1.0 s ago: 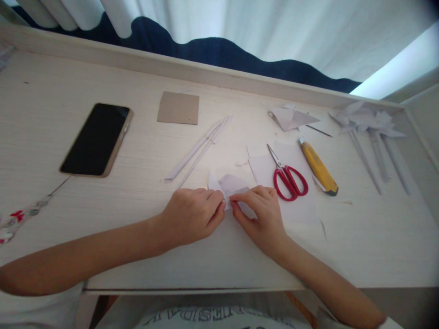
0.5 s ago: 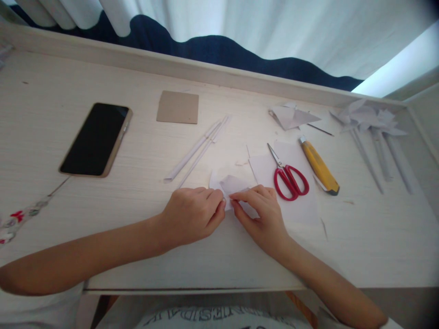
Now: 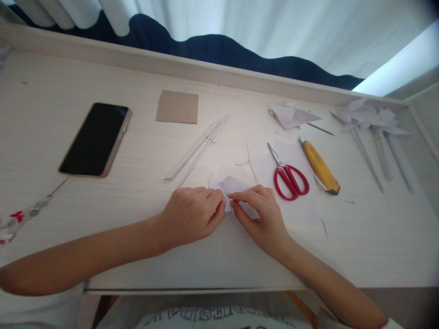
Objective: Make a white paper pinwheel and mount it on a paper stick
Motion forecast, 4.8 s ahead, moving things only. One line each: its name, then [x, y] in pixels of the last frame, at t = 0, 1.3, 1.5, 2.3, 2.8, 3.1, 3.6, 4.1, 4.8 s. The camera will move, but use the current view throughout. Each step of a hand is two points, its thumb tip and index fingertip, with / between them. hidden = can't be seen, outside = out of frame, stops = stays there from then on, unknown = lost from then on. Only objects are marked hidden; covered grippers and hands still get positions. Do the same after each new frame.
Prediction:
left hand: [224, 204]/[217, 208] [226, 204]/[216, 208] [229, 209]/[218, 205] [229, 210]/[231, 200] [230, 213]/[230, 202] [230, 214]/[229, 204] [229, 218]/[228, 206] [229, 216]/[227, 202] [228, 216]/[228, 199]
right hand: [236, 205]/[229, 198] [234, 198]/[230, 199] [236, 196]/[232, 198] [237, 200]/[233, 201] [236, 200]/[234, 200] [241, 195]/[238, 189] [232, 184]/[225, 184] [237, 188]/[232, 190] [239, 193]/[234, 194]

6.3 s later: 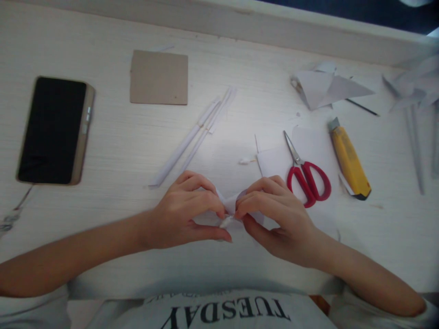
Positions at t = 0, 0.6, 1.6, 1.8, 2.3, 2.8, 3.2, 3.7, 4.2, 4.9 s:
white paper pinwheel: [230, 211] [230, 210] [234, 205] [234, 204] [237, 200] [237, 202] stops
left hand: [228, 239]/[222, 219] [227, 237]/[219, 212] [234, 239]/[229, 208] [237, 229]/[226, 205] [239, 227]/[229, 203] [238, 239]/[231, 206] [234, 224]/[235, 209] [232, 225]/[236, 211] stops
right hand: [244, 216]/[238, 220] [244, 216]/[239, 217] [244, 217]/[242, 210] [246, 218]/[242, 210] [244, 212]/[240, 208] [243, 213]/[240, 211] [249, 210]/[248, 203] [256, 179]/[245, 171] [247, 198]/[245, 191] [250, 198]/[242, 191]

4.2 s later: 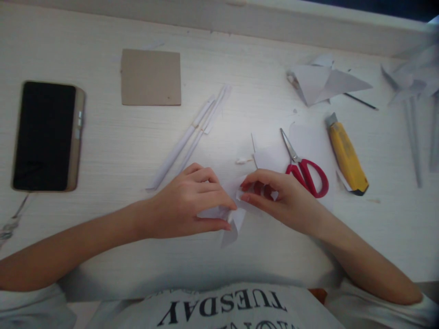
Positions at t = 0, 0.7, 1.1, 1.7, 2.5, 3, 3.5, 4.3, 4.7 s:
right hand: [244, 199]/[242, 191] [248, 198]/[239, 191] [247, 206]/[237, 203] [245, 207]/[245, 206] [248, 208]/[244, 207] [249, 208]/[246, 207] [247, 206]/[242, 202] [245, 207]/[246, 206] [245, 211]/[243, 208]

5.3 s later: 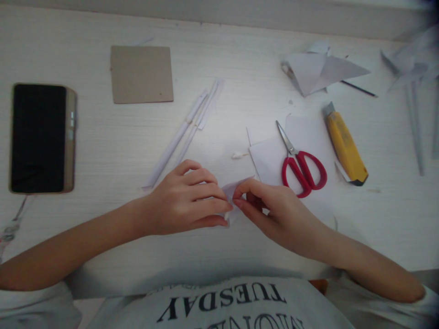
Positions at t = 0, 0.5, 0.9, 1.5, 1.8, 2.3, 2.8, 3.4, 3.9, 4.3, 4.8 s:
left hand: [226, 219]/[228, 208] [230, 223]/[226, 205] [228, 225]/[226, 207] [230, 224]/[226, 209] [229, 222]/[225, 210] [230, 222]/[219, 211] [228, 217]/[221, 211] [229, 218]/[225, 209] [229, 218]/[225, 208] [229, 220]/[226, 207] [230, 222]/[228, 212]

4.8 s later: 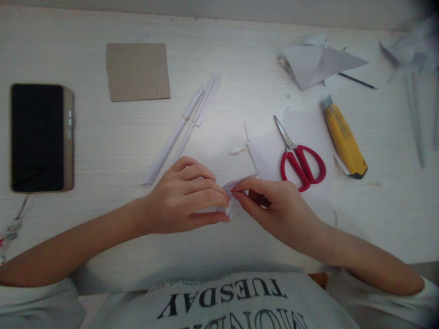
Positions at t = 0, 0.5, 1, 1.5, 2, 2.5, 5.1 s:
white paper pinwheel: [231, 195] [231, 195] [231, 195] [230, 196] [230, 199] [230, 199] [207, 198]
left hand: [228, 216]/[226, 206] [229, 214]/[226, 205] [229, 215]/[226, 204] [228, 219]/[225, 203] [230, 219]/[225, 202] [230, 218]/[225, 202] [215, 206]/[208, 180]
right hand: [240, 197]/[233, 196] [239, 200]/[234, 199] [240, 202]/[231, 200] [240, 206]/[232, 204] [236, 210]/[232, 208] [236, 214]/[233, 208] unknown

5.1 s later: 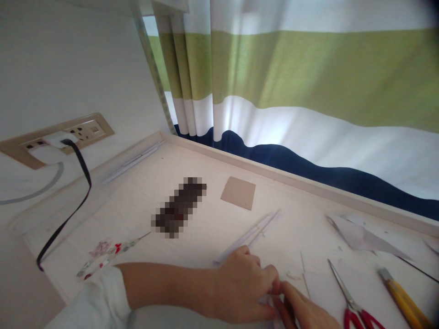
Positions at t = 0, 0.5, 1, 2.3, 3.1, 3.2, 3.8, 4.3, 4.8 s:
white paper pinwheel: [274, 309] [276, 297] [281, 300] [295, 292] [294, 287] [294, 287] [294, 289] [293, 288] [291, 293]
left hand: [282, 324]/[276, 289] [278, 317]/[275, 288] [274, 312]/[280, 295] [284, 313]/[293, 305] [283, 306]/[292, 296] [283, 306]/[292, 296] [285, 308]/[296, 296] [285, 315]/[291, 298] [289, 318]/[289, 300]

